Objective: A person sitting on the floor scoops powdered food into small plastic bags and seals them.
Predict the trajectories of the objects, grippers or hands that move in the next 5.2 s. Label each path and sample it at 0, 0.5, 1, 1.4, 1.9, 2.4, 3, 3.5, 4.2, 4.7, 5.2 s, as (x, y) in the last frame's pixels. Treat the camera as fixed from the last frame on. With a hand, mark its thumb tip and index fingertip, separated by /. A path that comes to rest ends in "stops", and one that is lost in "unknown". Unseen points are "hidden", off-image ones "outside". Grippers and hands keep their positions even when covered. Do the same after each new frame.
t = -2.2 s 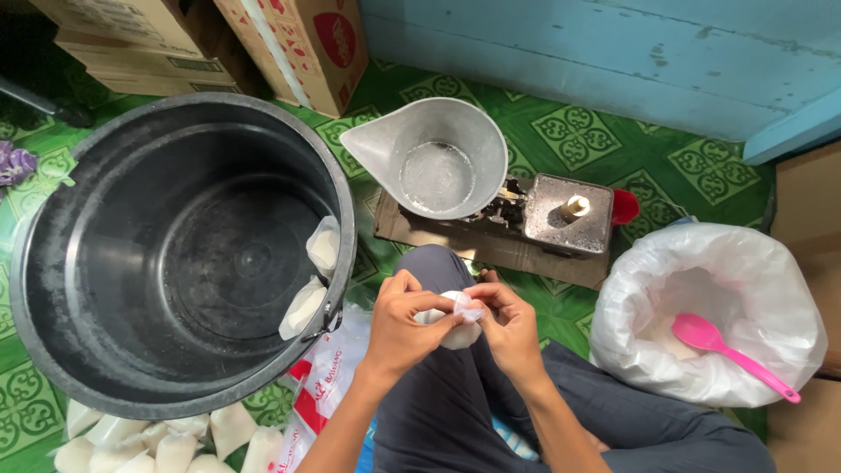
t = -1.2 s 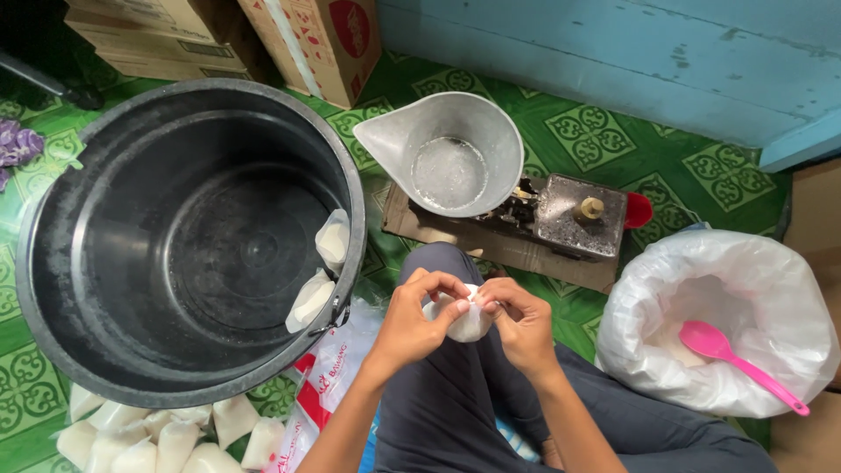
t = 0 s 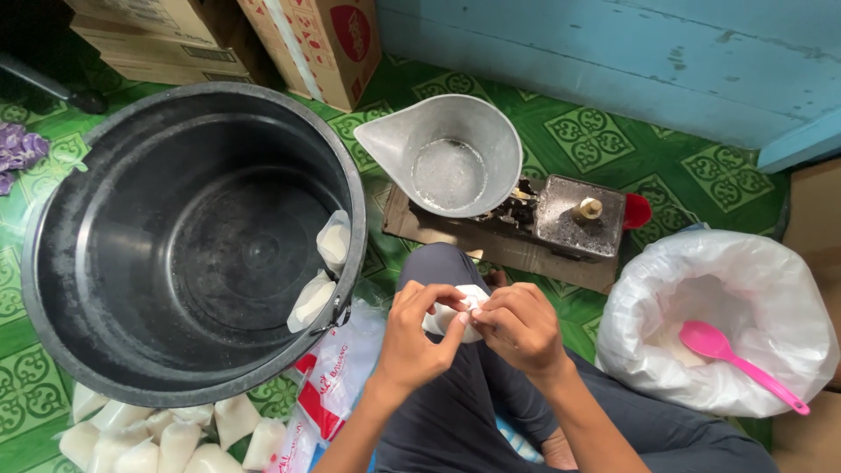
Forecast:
left hand: (465, 318)/(464, 298) (472, 310)/(463, 306) (437, 294)/(431, 298) (459, 308)/(462, 271) (458, 299)/(463, 290) (446, 298)/(452, 296) (447, 302)/(450, 308) (450, 288)/(454, 299) (464, 294)/(472, 297) (466, 298)/(466, 267) (457, 297)/(454, 265)
right hand: (473, 307)/(481, 318) (470, 298)/(476, 319) (484, 326)/(487, 322) (482, 316)/(479, 295) (477, 310)/(480, 307) (481, 322)/(483, 328) (479, 305)/(487, 311) (472, 294)/(467, 302) (475, 290)/(472, 285) (467, 292)/(466, 282) (470, 291)/(461, 305)

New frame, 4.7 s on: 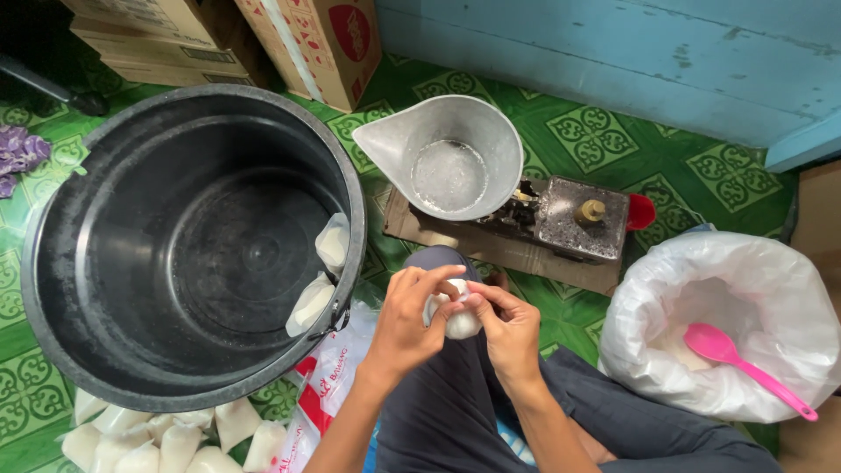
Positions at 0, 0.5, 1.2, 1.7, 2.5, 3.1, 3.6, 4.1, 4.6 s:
left hand: (465, 302)/(465, 270) (456, 301)/(453, 269) (455, 296)/(450, 277) (447, 312)/(443, 284) (450, 309)/(456, 289) (448, 309)/(448, 302) (436, 300)/(441, 295) (429, 290)/(433, 283) (452, 303)/(453, 288)
right hand: (467, 296)/(465, 285) (468, 295)/(459, 309) (474, 289)/(456, 309) (468, 314)/(467, 298) (463, 308)/(470, 303) (465, 307)/(475, 308) (471, 311)/(472, 308) (472, 323)/(473, 320) (457, 330)/(471, 306)

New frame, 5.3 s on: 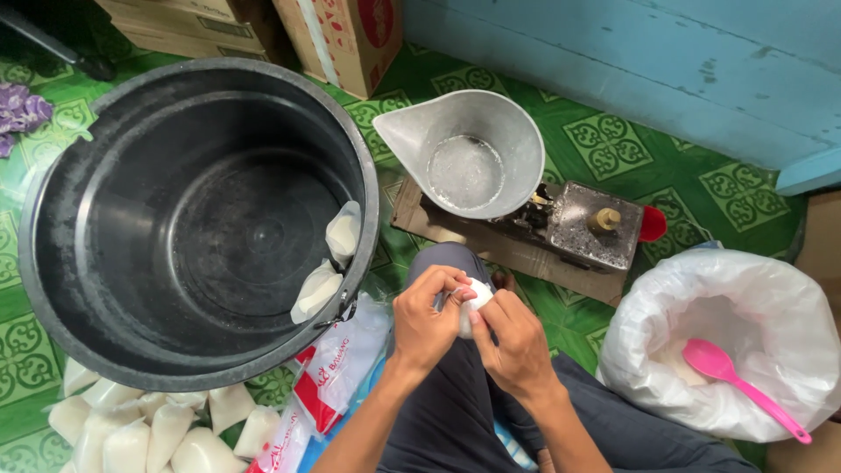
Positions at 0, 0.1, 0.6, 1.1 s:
small plastic bag of white powder: (472, 307) (470, 308) (471, 316) (488, 329)
left hand: (464, 297)/(463, 296) (463, 294)/(461, 295) (470, 316)/(467, 275) (497, 360)/(481, 313)
right hand: (473, 317)/(475, 314) (472, 322)/(474, 322) (484, 331)/(487, 337) (569, 329)/(548, 331)

